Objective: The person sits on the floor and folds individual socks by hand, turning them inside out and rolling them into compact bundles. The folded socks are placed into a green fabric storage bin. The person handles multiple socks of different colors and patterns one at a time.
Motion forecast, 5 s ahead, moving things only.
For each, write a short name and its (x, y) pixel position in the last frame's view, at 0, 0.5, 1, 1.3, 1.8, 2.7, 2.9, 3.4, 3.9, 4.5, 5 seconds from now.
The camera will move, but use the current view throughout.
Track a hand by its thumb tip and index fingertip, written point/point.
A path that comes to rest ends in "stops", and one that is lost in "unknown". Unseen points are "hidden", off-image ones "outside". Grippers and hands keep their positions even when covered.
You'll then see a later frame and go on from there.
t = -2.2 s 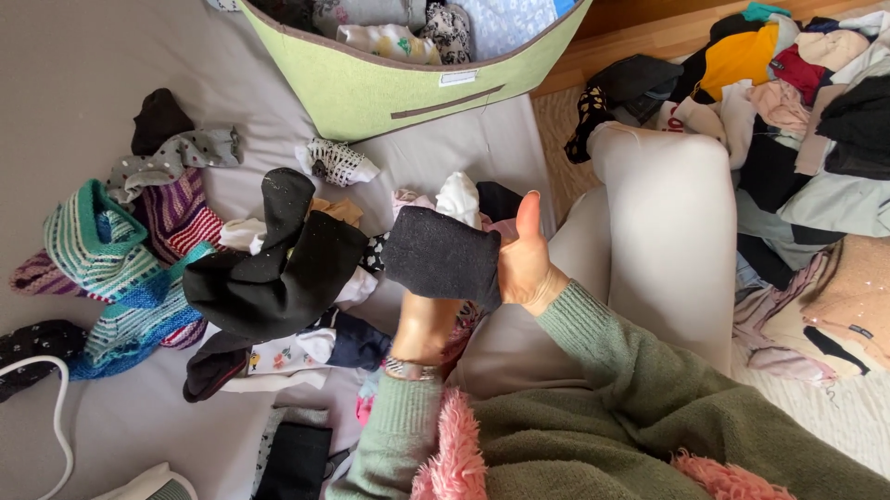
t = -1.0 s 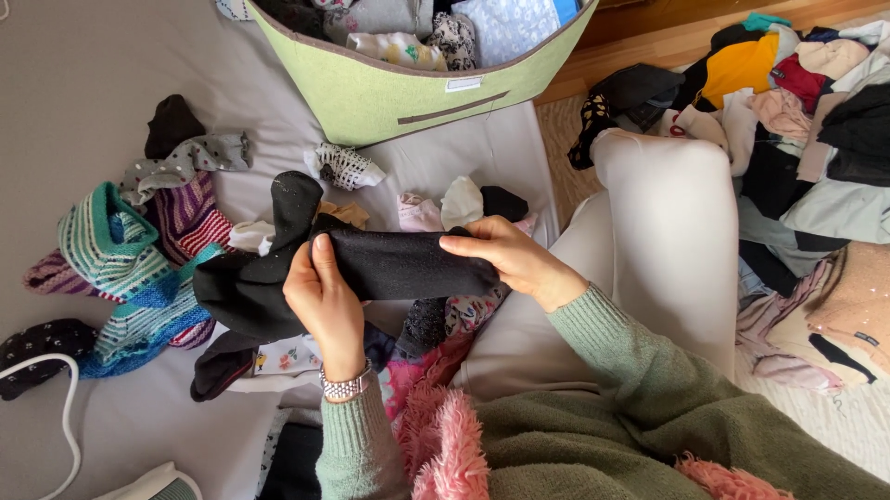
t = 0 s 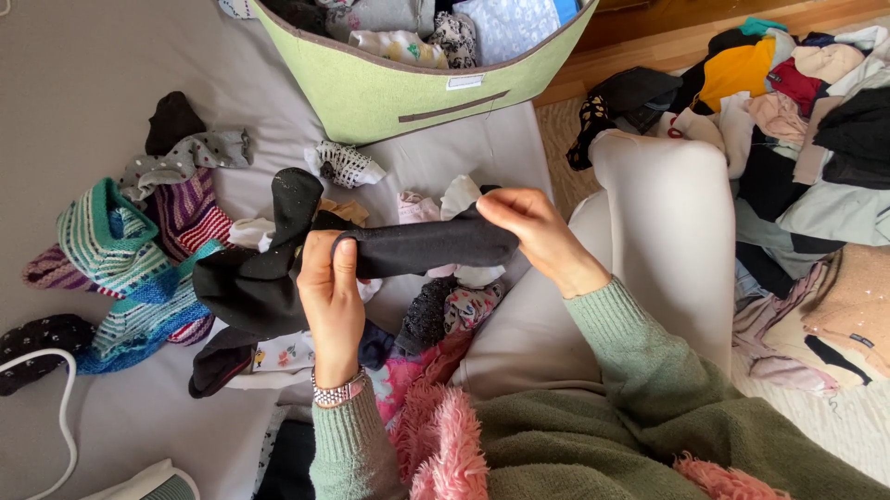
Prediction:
black ankle sock: (420, 247) (450, 227) (486, 261) (516, 256) (516, 236) (654, 191) (680, 191) (702, 182) (719, 190) stops
black ankle sock: (489, 190) (489, 190) (489, 190) (489, 190) (489, 190) (489, 190) (489, 190) (515, 198) (503, 194) (553, 223) (557, 212)
left hand: (339, 231)/(357, 252) (349, 241)/(379, 256) (473, 257)/(478, 252) (495, 242)/(501, 249) (517, 238)/(504, 241) (558, 154)/(567, 170) (600, 157)/(609, 175) (531, 208)/(503, 188) (484, 199)/(485, 196) (543, 239)/(543, 222) (502, 212)/(516, 214)
right hand: (483, 204)/(476, 209) (520, 169)/(513, 203) (500, 267)/(489, 271) (518, 248)/(535, 254) (523, 221)/(539, 221) (722, 142)/(722, 159) (743, 144)/(743, 166) (766, 133)/(780, 134) (589, 203)/(597, 171) (598, 188)/(596, 183) (622, 172)/(613, 181)

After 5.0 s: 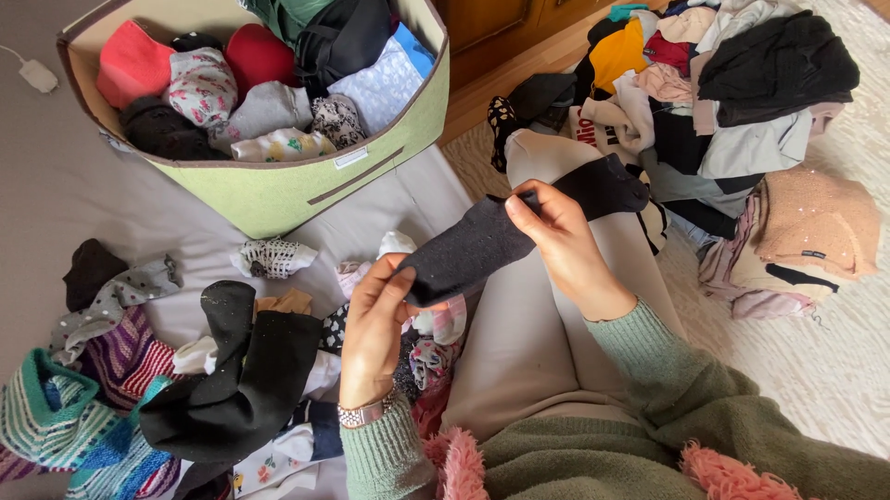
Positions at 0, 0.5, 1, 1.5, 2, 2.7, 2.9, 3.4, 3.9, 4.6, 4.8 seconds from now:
black ankle sock: (598, 189) (598, 189) (598, 192) (598, 195) (597, 198) (529, 223) (525, 224) (514, 237) (523, 234) (531, 268) (525, 280)
black ankle sock: (466, 251) (447, 250) (547, 195) (581, 195) (589, 198) (525, 223) (521, 224) (511, 237) (521, 234) (530, 268) (524, 279)
left hand: (411, 270)/(426, 267) (372, 263)/(384, 257) (458, 198)/(473, 207) (517, 192)/(525, 200) (554, 196)/(553, 194) (522, 236)/(519, 229) (495, 235)/(497, 228) (515, 232)/(499, 226) (482, 236)/(482, 222) (527, 250)/(531, 245) (516, 244)/(518, 276)
right hand: (503, 202)/(500, 211) (506, 199)/(498, 198) (602, 142)/(605, 145) (621, 161)/(621, 168) (594, 190)/(601, 188) (534, 220)/(529, 218) (538, 201)/(537, 208) (522, 213)/(515, 223) (530, 199)/(517, 209) (520, 197)/(510, 213) (499, 201)/(507, 244)

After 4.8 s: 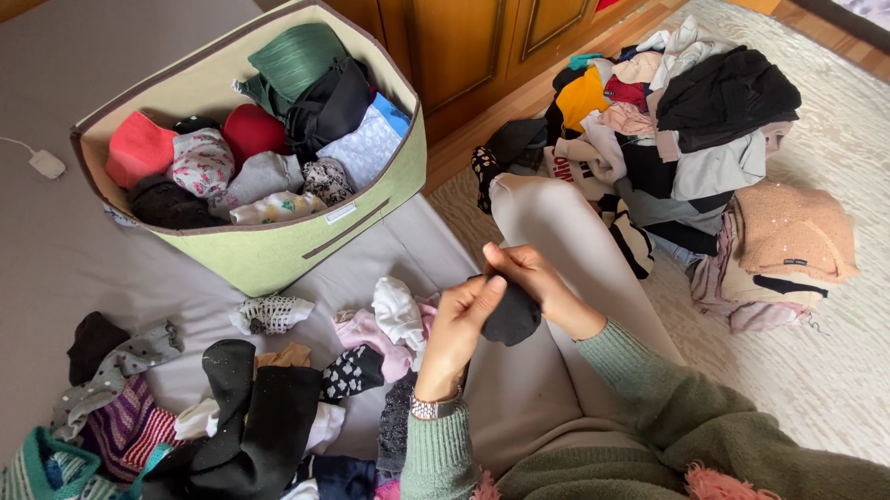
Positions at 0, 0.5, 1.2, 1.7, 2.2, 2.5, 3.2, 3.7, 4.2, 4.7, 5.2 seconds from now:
black ankle sock: (510, 311) (515, 308) (489, 329) (467, 338) (401, 335) (389, 317) (217, 319) stops
black ankle sock: (510, 311) (515, 308) (489, 329) (467, 338) (401, 335) (389, 317) (217, 319) stops
white sock with black pattern: (271, 314) (271, 314) (271, 314) (271, 314) (271, 314) (279, 308) (263, 400) (262, 388) (265, 389) (264, 376) (264, 376)
thick long black socks: (252, 426) (252, 426) (252, 426) (252, 426) (252, 426) (252, 426) (209, 499) (214, 492) outside (211, 493) (211, 493)
left hand: (499, 278)/(504, 309) (498, 272)/(496, 309) (496, 329)/(467, 306) (478, 376)/(445, 321) (413, 376)/(369, 331) (294, 320)/(259, 302) (274, 421)/(245, 388) (263, 406)/(245, 376) (274, 414)/(255, 378) (356, 475)/(319, 450) outside
right hand: (480, 241)/(492, 279) (501, 260)/(505, 276) (467, 288)/(479, 303) (453, 312)/(467, 324) (394, 359)/(377, 311) (376, 345)/(372, 289) (218, 341)/(190, 323) (243, 346)/(194, 322) (290, 399)/(253, 374) (315, 430)/(268, 417) (299, 464)/(256, 458)

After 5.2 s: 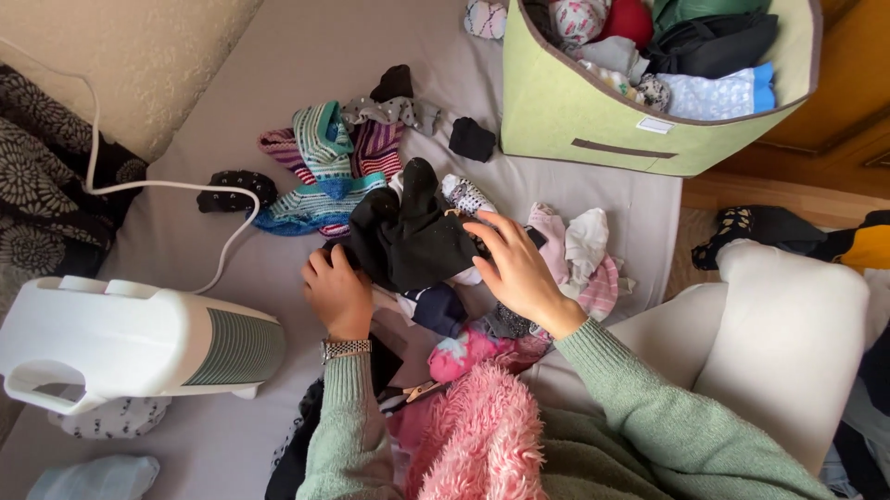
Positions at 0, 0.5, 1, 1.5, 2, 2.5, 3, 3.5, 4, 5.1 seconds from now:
dark brown sock with red stripe: (337, 254) (346, 242) (509, 274) (564, 238) (565, 242) (588, 271) (575, 228) (552, 216) (571, 235) (612, 257)
left hand: (356, 274)/(337, 252) (320, 259)/(328, 268) (509, 256)/(495, 258) (550, 208)/(535, 205) (543, 202)/(547, 214) (580, 266)/(540, 275) (550, 216)/(557, 217) (547, 218)/(547, 201) (540, 247)/(509, 250) (572, 256)/(564, 259)
right hand: (478, 257)/(465, 227) (478, 251)/(473, 214) (519, 270)/(520, 257) (585, 221)/(590, 224) (603, 216)/(603, 224) (635, 201)/(630, 226) (607, 244)/(605, 212) (600, 226)/(598, 222) (658, 202)/(653, 209) (694, 185)/(677, 221)

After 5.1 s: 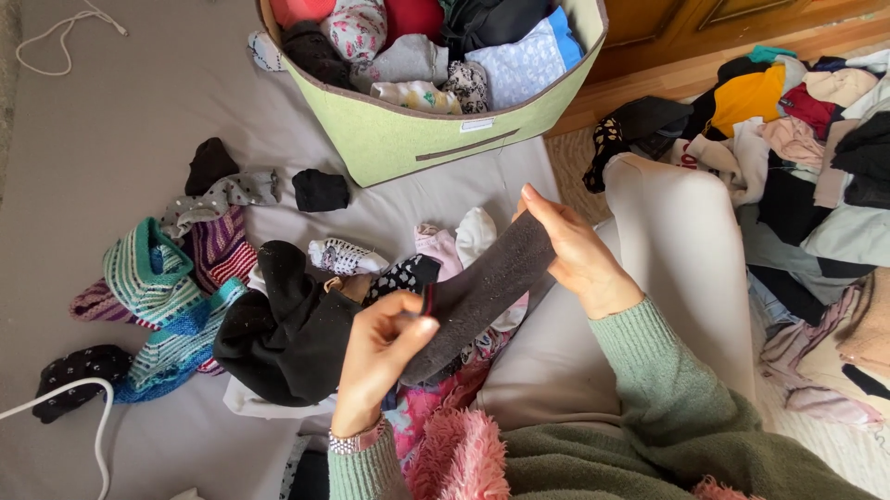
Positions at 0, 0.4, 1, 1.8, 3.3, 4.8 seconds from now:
dark brown sock with red stripe: (480, 294) (508, 279) (676, 245) stops
dark brown sock with red stripe: (209, 164) (209, 164) (209, 164) (209, 164) (207, 147) (539, 221)
left hand: (436, 322)/(431, 325) (476, 311)/(482, 286) (616, 266)/(617, 263) (590, 261)/(594, 251) (186, 164)/(190, 160) (520, 254)/(513, 252)
right hand: (525, 187)/(525, 228) (553, 208)/(551, 216) (756, 199)/(748, 185) (688, 189)/(692, 172) (294, 301)/(278, 269) (557, 195)/(539, 198)

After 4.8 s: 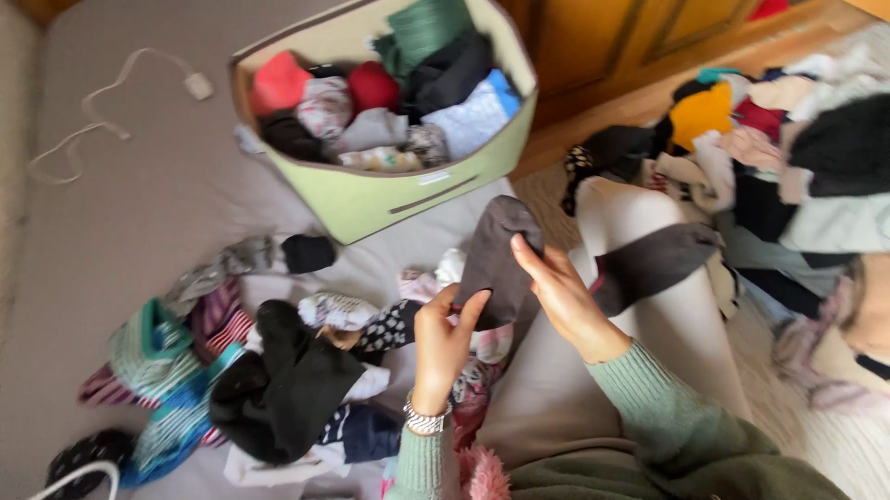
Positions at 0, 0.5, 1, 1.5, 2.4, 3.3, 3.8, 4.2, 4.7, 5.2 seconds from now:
dark brown sock with red stripe: (656, 264) (656, 264) (653, 270) (650, 274) (587, 263) (575, 270) (582, 260) (571, 264) (575, 278) (577, 299)
dark brown sock with red stripe: (498, 261) (593, 248) (653, 263) (650, 272) (586, 264) (573, 271) (581, 261) (571, 264) (574, 278) (576, 300)
left hand: (487, 293)/(481, 292) (541, 269)/(545, 274) (600, 275)/(595, 277) (617, 297)/(610, 295) (595, 282)/(578, 268) (538, 261)/(545, 254) (551, 265)/(551, 254) (540, 264)/(547, 256) (535, 271)/(541, 273) (557, 305)/(559, 305)
right hand: (504, 237)/(495, 241) (653, 181)/(640, 176) (719, 227)/(720, 231) (707, 234)/(716, 221) (598, 271)/(593, 276) (607, 262)/(592, 260) (636, 246)/(618, 248) (588, 279)/(579, 287) (614, 244)/(606, 239) (584, 247)/(580, 241)

